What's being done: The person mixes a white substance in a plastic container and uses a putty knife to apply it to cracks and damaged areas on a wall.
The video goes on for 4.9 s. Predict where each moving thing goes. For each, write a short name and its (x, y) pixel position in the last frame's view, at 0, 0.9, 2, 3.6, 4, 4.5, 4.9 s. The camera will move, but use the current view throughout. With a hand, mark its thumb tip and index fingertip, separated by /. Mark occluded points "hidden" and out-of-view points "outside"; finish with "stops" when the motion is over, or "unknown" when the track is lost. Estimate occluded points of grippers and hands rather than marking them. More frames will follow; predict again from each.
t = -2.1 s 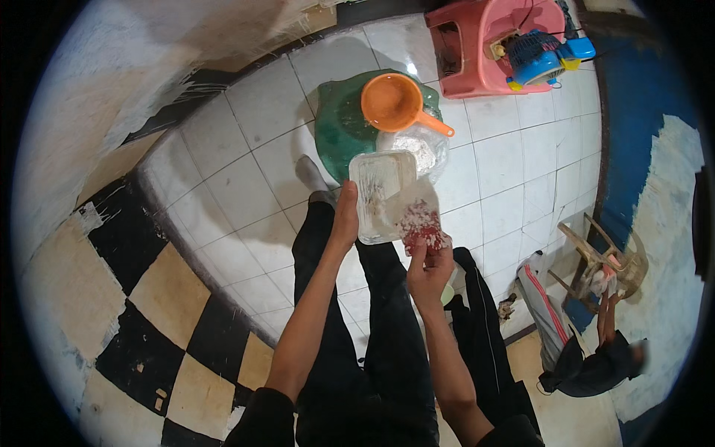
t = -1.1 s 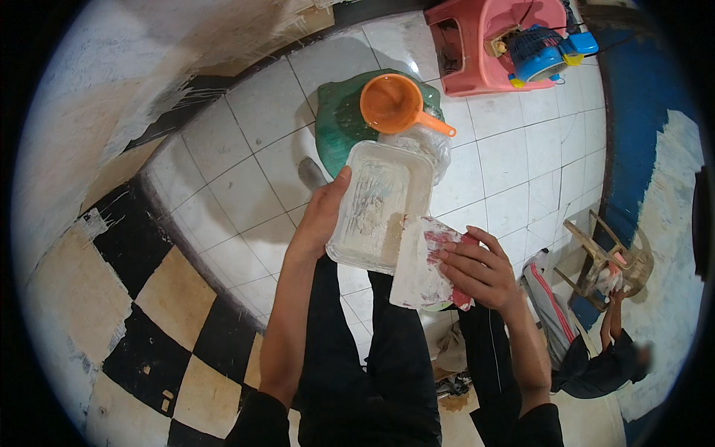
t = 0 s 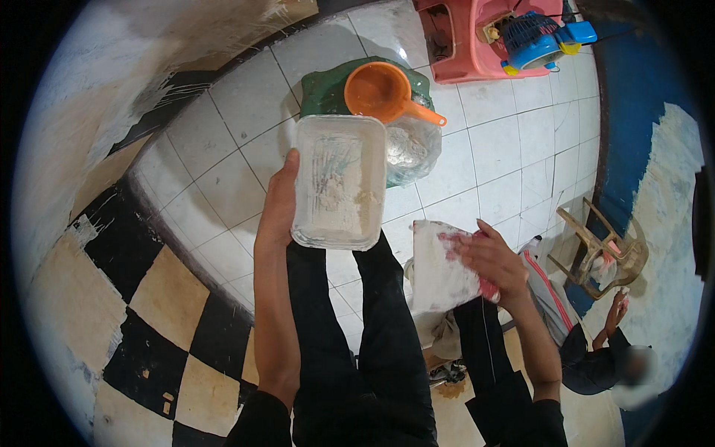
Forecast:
white rectangular plastic container: (340, 182) (363, 171) (367, 177) (353, 168) (357, 169) (344, 169) (353, 174)
red putty scraper: (450, 266) (413, 147) (400, 144) (413, 174) (373, 174) (427, 166) (404, 147)
left hand: (290, 149)/(324, 159) (334, 151)/(354, 149) (343, 155)/(361, 151) (318, 163)/(332, 152) (325, 167)/(336, 154) (309, 169)/(326, 158) (322, 164)/(339, 159)
right hand: (471, 266)/(465, 256) (423, 153)/(424, 155) (410, 150)/(410, 143) (427, 178)/(424, 178) (377, 192)/(381, 182) (441, 175)/(438, 174) (415, 152)/(417, 155)

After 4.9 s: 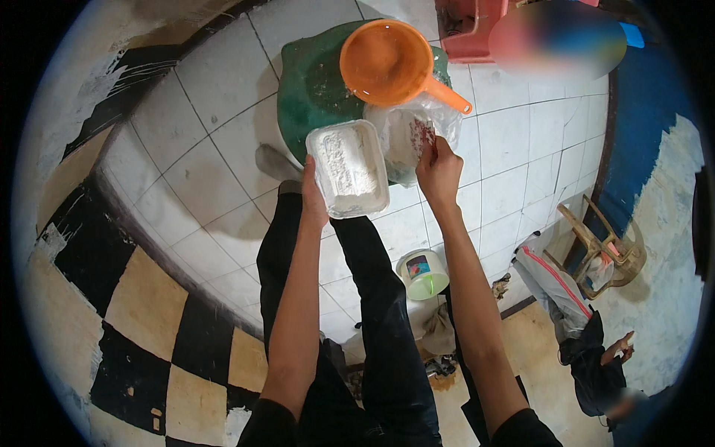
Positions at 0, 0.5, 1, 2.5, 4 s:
white rectangular plastic container: (347, 169) (324, 193) (348, 173) (307, 179) (315, 182)
red putty scraper: (414, 137) (421, 142) (442, 177) (341, 169) (351, 184)
orange water dipper: (387, 64) (387, 64) (387, 64) (393, 67) (439, 80)
left hand: (307, 156)/(329, 148) (284, 186)/(305, 171) (302, 165)/(325, 154) (254, 181)/(284, 158) (248, 169)/(291, 149)
right hand: (429, 144)/(430, 148) (437, 145)/(435, 141) (465, 190)/(458, 184) (435, 84)/(443, 92) (497, 133)/(484, 136)

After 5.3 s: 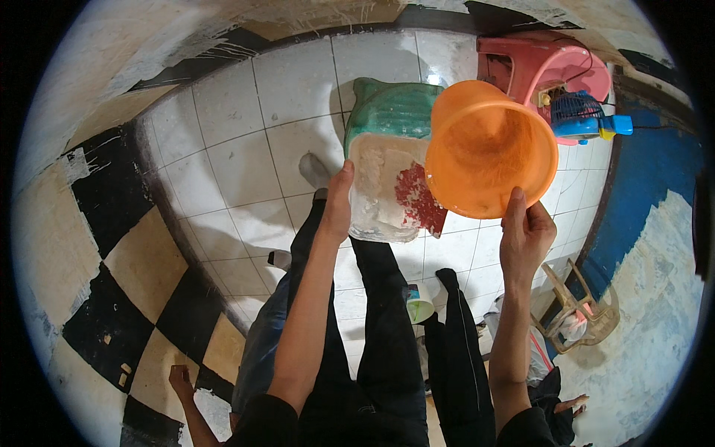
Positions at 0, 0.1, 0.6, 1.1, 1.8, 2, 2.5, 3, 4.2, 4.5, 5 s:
white rectangular plastic container: (385, 188) (386, 188) (369, 187) (360, 181) (344, 186) (342, 195) (348, 201) (351, 203) (351, 252) (361, 317) (461, 419)
red putty scraper: (412, 196) (413, 196) (396, 193) (386, 182) (373, 187) (371, 194) (376, 202) (380, 206) (404, 319) (410, 404) outside
orange water dipper: (492, 151) (491, 151) (479, 132) (467, 136) (443, 126) (440, 128) (443, 130) (444, 131) (459, 131) stops
left hand: (345, 161)/(376, 159) (346, 161)/(377, 158) (325, 167)/(349, 157) (318, 164)/(346, 157) (303, 172)/(328, 162) (301, 180)/(326, 170) (305, 185)/(330, 174) (307, 187)/(334, 175) (270, 252)/(323, 210) (263, 315)/(332, 260) (368, 439)/(454, 375)
right hand: (516, 192)/(505, 192) (517, 192)/(505, 193) (500, 158)/(495, 180) (487, 161)/(479, 183) (467, 129)/(473, 136) (465, 132)/(471, 138) (467, 133)/(475, 144) (470, 132)/(474, 134) (420, 339)/(422, 332) (423, 417)/(432, 416) outside

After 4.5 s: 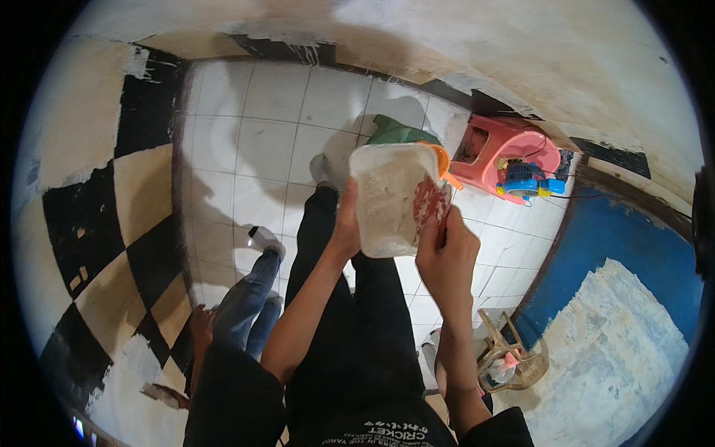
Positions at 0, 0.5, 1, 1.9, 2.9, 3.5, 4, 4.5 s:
white rectangular plastic container: (392, 199) (442, 256) (424, 285) (444, 224) (371, 183) (371, 195) (374, 194) (372, 187)
red putty scraper: (428, 207) (479, 278) (477, 311) (538, 286) (381, 191) (379, 207) (382, 211) (383, 205)
orange water dipper: (440, 159) (440, 159) (440, 159) (440, 159) (440, 159) (440, 159) (436, 180) (435, 191)
green plastic stool: (397, 133) (397, 133) (397, 133) (397, 133) (397, 133) (403, 179) (404, 183) (407, 191)
clear plastic bag of white powder: (419, 201) (419, 201) (419, 201) (419, 201) (419, 201) (419, 201) (423, 214) (426, 222)
left hand: (348, 180)/(381, 174) (409, 225)/(439, 220) (407, 264)/(432, 253) (434, 181)/(461, 180) (358, 157)/(360, 154) (359, 172)/(365, 168) (363, 169)/(369, 167) (359, 163)/(367, 162)
right hand: (433, 217)/(435, 220) (489, 287)/(485, 284) (480, 316)/(476, 315) (534, 299)/(548, 281) (444, 232)/(440, 229) (447, 197)/(442, 195) (448, 204)/(443, 203) (450, 212)/(446, 212)

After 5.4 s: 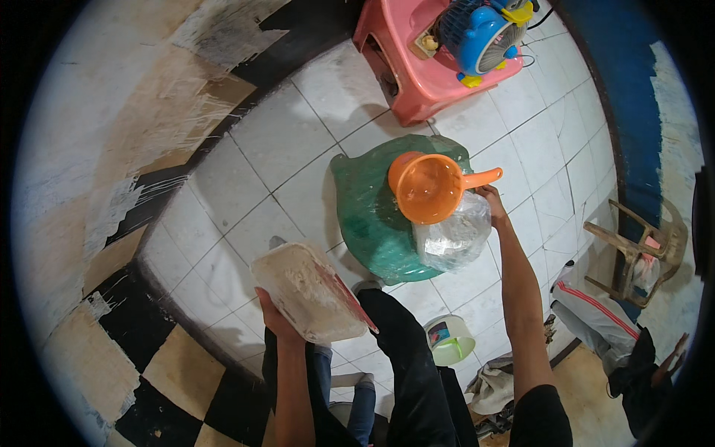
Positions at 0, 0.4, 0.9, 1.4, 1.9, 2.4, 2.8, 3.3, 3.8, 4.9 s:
white rectangular plastic container: (309, 293) (312, 295) (300, 302) (295, 304) (277, 304) (254, 305) (254, 309) (254, 314) (257, 312) (265, 324)
red putty scraper: (345, 298) (347, 300) (339, 308) (334, 315) (314, 318) (296, 319) (297, 325) (299, 332) (301, 332) (307, 341)
orange water dipper: (428, 188) (423, 186) (419, 187) (420, 192) (389, 224) (406, 217) (406, 216) (407, 214) (406, 214) (399, 227)
green plastic stool: (394, 217) (395, 217) (426, 203) stops
left hand: (253, 289)/(279, 264) (254, 289)/(283, 263) (241, 293)/(270, 267) (235, 293)/(268, 269) (217, 289)/(249, 264) (192, 289)/(225, 262) unknown
right hand: (476, 187)/(470, 188) (480, 181)/(466, 182) (484, 193)/(477, 155) (461, 210)/(456, 194) (392, 264)/(399, 260) (396, 252)/(403, 252) (394, 251)/(406, 248) (390, 253)/(412, 248) (394, 251)/(406, 248) (391, 265)/(399, 263)

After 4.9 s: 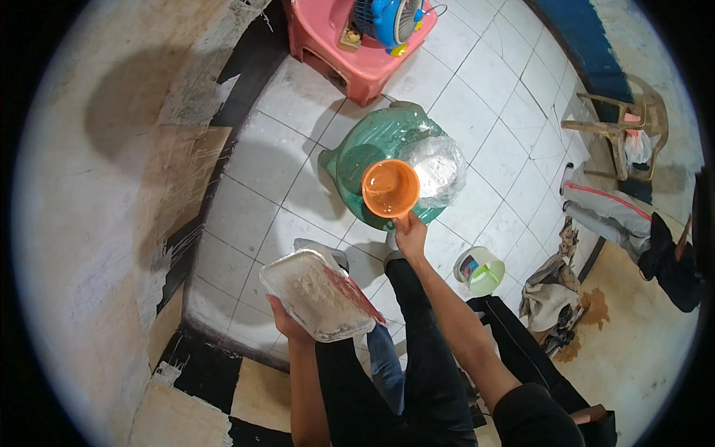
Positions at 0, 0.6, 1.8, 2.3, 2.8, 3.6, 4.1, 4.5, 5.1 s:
white rectangular plastic container: (316, 295) (316, 294) (325, 295) (323, 290) (321, 285) (326, 285) (330, 287) (330, 288) (322, 288)
orange water dipper: (391, 188) (400, 143) (407, 148) stops
clear plastic bag of white powder: (433, 171) (433, 171) (433, 171) (433, 171) (436, 175) (435, 183) (429, 192) (423, 203) (412, 208)
right hand: (395, 218)/(401, 215) (392, 172)/(398, 174) (395, 181)/(408, 179) (420, 191)/(427, 185) (444, 194)/(450, 197) (437, 214)/(436, 217) (418, 228)/(418, 229) (404, 238)/(405, 237) (401, 232)/(415, 236)

